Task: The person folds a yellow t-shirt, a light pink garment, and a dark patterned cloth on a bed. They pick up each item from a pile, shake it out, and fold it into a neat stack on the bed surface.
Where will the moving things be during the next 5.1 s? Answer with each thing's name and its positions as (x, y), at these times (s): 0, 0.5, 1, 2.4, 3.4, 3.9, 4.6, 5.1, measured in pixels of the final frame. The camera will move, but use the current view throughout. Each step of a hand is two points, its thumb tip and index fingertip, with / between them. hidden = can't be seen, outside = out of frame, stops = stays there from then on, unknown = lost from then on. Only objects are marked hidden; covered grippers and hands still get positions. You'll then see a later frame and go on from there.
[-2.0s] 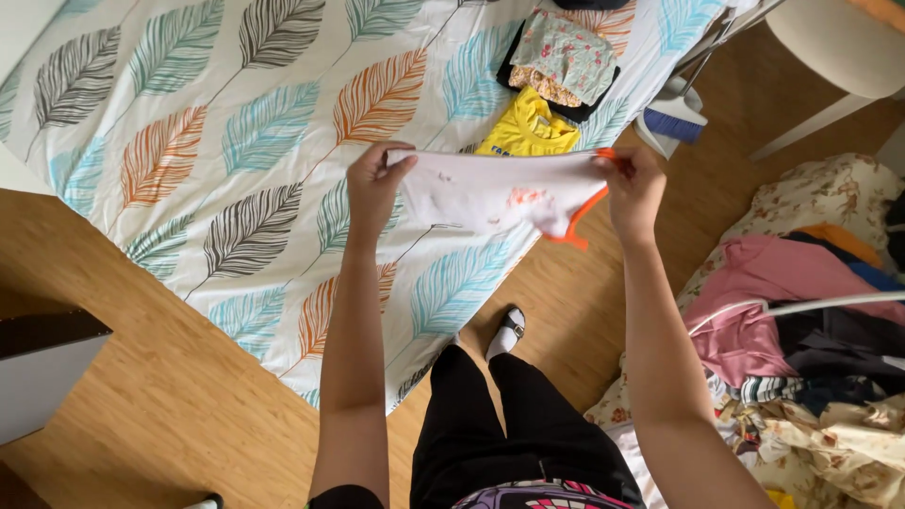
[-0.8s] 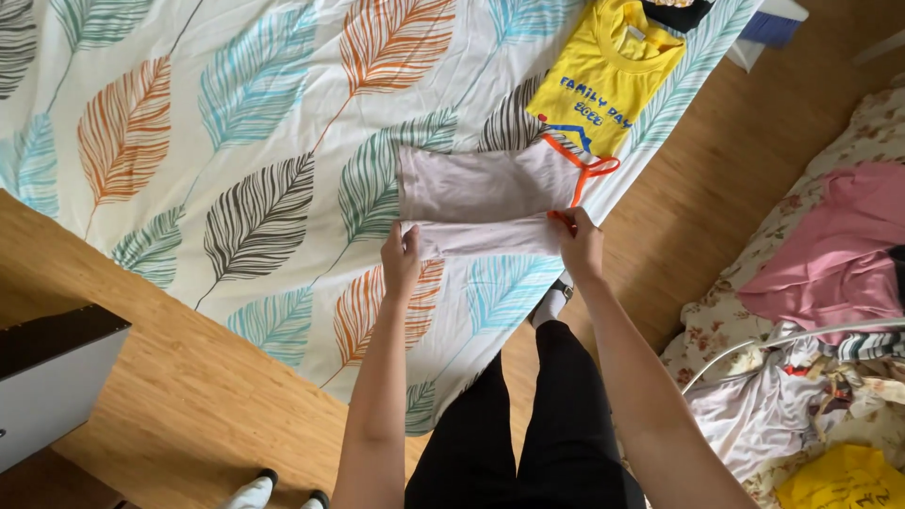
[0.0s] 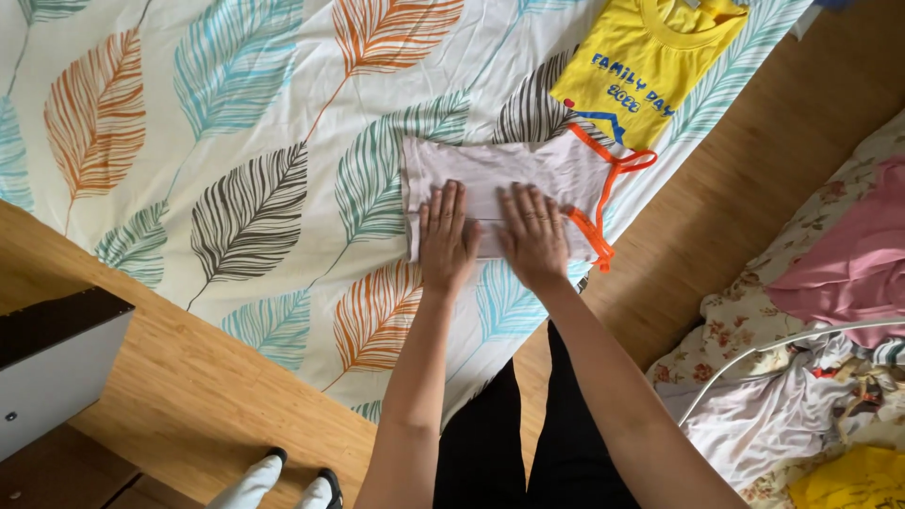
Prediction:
left hand: (478, 223)/(463, 187) (430, 192)/(398, 174) (409, 133)/(396, 132) (510, 187)/(503, 153) (431, 180)/(414, 178) (448, 173)/(447, 155) (423, 188)/(391, 173) (425, 172)/(404, 177)
right hand: (496, 227)/(502, 189) (570, 193)/(588, 158) (573, 127)/(589, 112) (537, 178)/(546, 142) (562, 165)/(583, 164) (534, 164)/(554, 143) (540, 194)/(564, 156) (525, 209)/(536, 173)

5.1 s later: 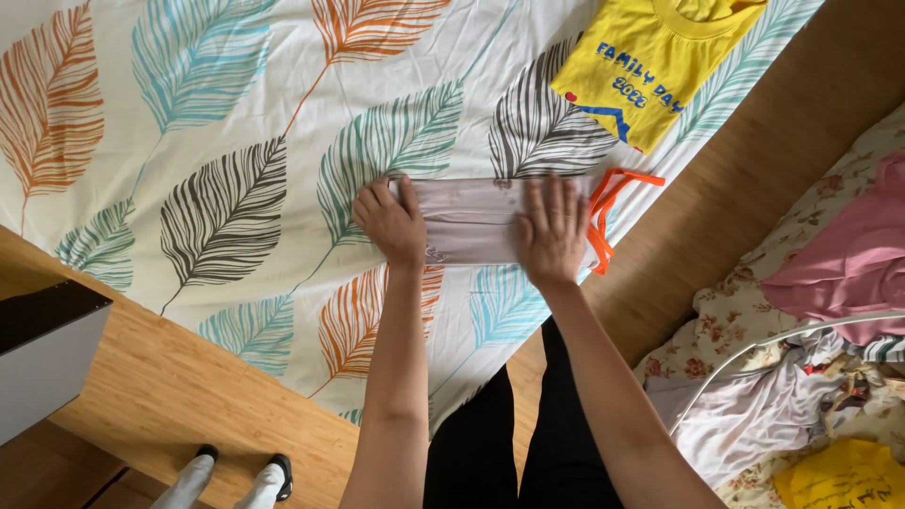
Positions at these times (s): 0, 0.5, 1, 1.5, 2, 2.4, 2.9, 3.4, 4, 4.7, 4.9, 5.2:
light pink camisole with orange trim: (491, 221) (505, 216) (516, 200) (523, 203) (551, 220) (504, 250) (605, 273) (660, 242) (619, 232) (763, 284) outside outside
left hand: (411, 176)/(390, 181) (465, 189)/(439, 175) (464, 189)/(448, 152) (432, 205)/(426, 181) (421, 212)/(406, 204) (370, 257)/(353, 243) (495, 224)/(483, 223) (517, 172)/(502, 162) (504, 234)/(487, 237) (542, 241)/(516, 224) (582, 233)/(543, 171) (632, 119)/(664, 74)
right hand: (518, 213)/(529, 177) (580, 195)/(604, 198) (589, 181)/(608, 195) (416, 272)/(426, 246) (421, 270)/(422, 262) (395, 305)/(393, 297) (493, 296)/(500, 296) (558, 255)/(561, 251) (542, 234)/(534, 230) (601, 248)/(605, 226) (627, 233)/(631, 209) (690, 133)/(693, 108)

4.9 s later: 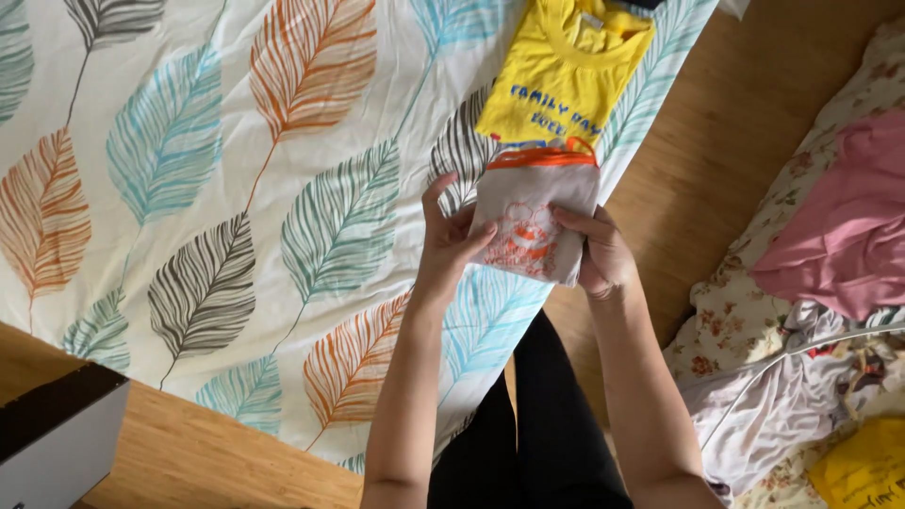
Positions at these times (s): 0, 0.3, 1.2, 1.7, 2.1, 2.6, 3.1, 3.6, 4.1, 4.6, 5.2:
light pink camisole with orange trim: (534, 216) (611, 50) outside outside outside stops
red and dark patterned jersey with pale inside: (764, 410) (764, 410) (764, 410) (764, 410) (764, 410) (764, 410) (764, 410) (764, 410) (764, 410) outside outside
left hand: (498, 225)/(455, 176) (529, 113)/(541, 67) (568, 101)/(577, 58) (561, 106)/(571, 64) (540, 153)/(545, 103) (489, 251)/(469, 233) (680, 428)/(668, 399) (785, 504)/(773, 487) (747, 450)/(738, 434) outside outside
right hand: (556, 217)/(559, 195) (594, 113)/(595, 90) (562, 107)/(589, 68) (554, 128)/(595, 92) (528, 214)/(560, 169) (619, 349)/(640, 334) outside outside (698, 483)/(693, 492) outside outside

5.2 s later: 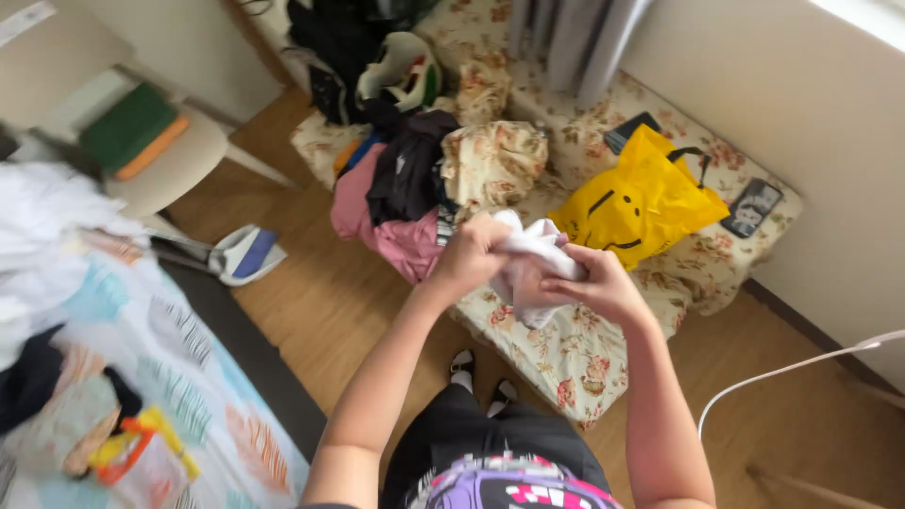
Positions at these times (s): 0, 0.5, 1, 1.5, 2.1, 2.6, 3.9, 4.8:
red and dark patterned jersey with pale inside: (529, 269) (401, 261) (316, 252) (254, 248) (258, 311) (270, 293) (271, 319) (270, 320)
left hand: (522, 256)/(515, 249) (282, 233)/(277, 232) (305, 327)/(211, 232) (183, 285)/(203, 275) (127, 262)/(164, 262) (199, 307)/(202, 292) (222, 336)/(122, 253) (175, 321)/(175, 331)
right hand: (534, 293)/(550, 277) (457, 223)/(452, 214) (251, 208)/(256, 184) (161, 193)/(166, 215) (203, 277)/(204, 219) (144, 288)/(150, 281) (190, 321)/(187, 313) (215, 334)/(213, 297)

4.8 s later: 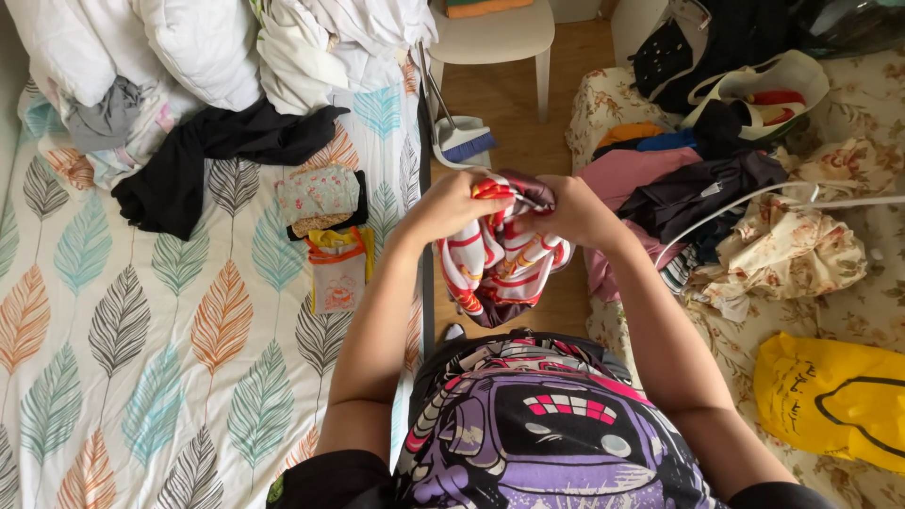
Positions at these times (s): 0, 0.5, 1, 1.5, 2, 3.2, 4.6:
red and dark patterned jersey with pale inside: (502, 252) (507, 248) (532, 222) (527, 231) (535, 226) (523, 231) (540, 216)
left hand: (516, 208)/(493, 212) (525, 211)/(500, 222) (532, 214)/(511, 213) (527, 245)/(523, 225) (522, 221)/(526, 212) (510, 179)/(499, 167) (539, 154)/(529, 157)
right hand: (513, 238)/(526, 209) (523, 242)/(529, 212) (565, 152)/(557, 152) (552, 168)/(560, 183) (563, 179)/(572, 153) (575, 172)/(574, 162) (580, 164)/(584, 152)

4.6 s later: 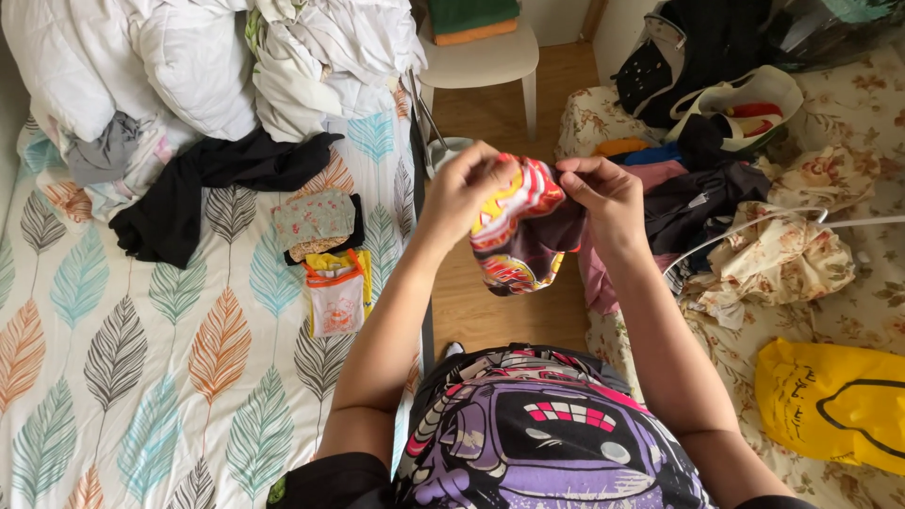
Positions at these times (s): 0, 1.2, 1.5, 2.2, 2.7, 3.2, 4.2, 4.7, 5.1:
red and dark patterned jersey with pale inside: (523, 226) (525, 256) (520, 247) (528, 231) (504, 220) (514, 259) (511, 206) (511, 236) (534, 252)
left hand: (518, 167)/(510, 170) (537, 185)/(531, 193) (522, 157)/(524, 167) (495, 167)/(496, 164) (482, 137)/(487, 138) (561, 235)/(534, 188) (516, 151)/(530, 147) (493, 180)/(452, 181) (531, 205)/(517, 223)
right hand: (559, 175)/(563, 163) (536, 205)/(552, 188) (530, 228)/(540, 236) (585, 183)/(574, 188) (515, 232)/(533, 223) (534, 189)/(530, 194) (523, 229)/(515, 216) (590, 171)/(584, 175) (593, 172)/(586, 180)

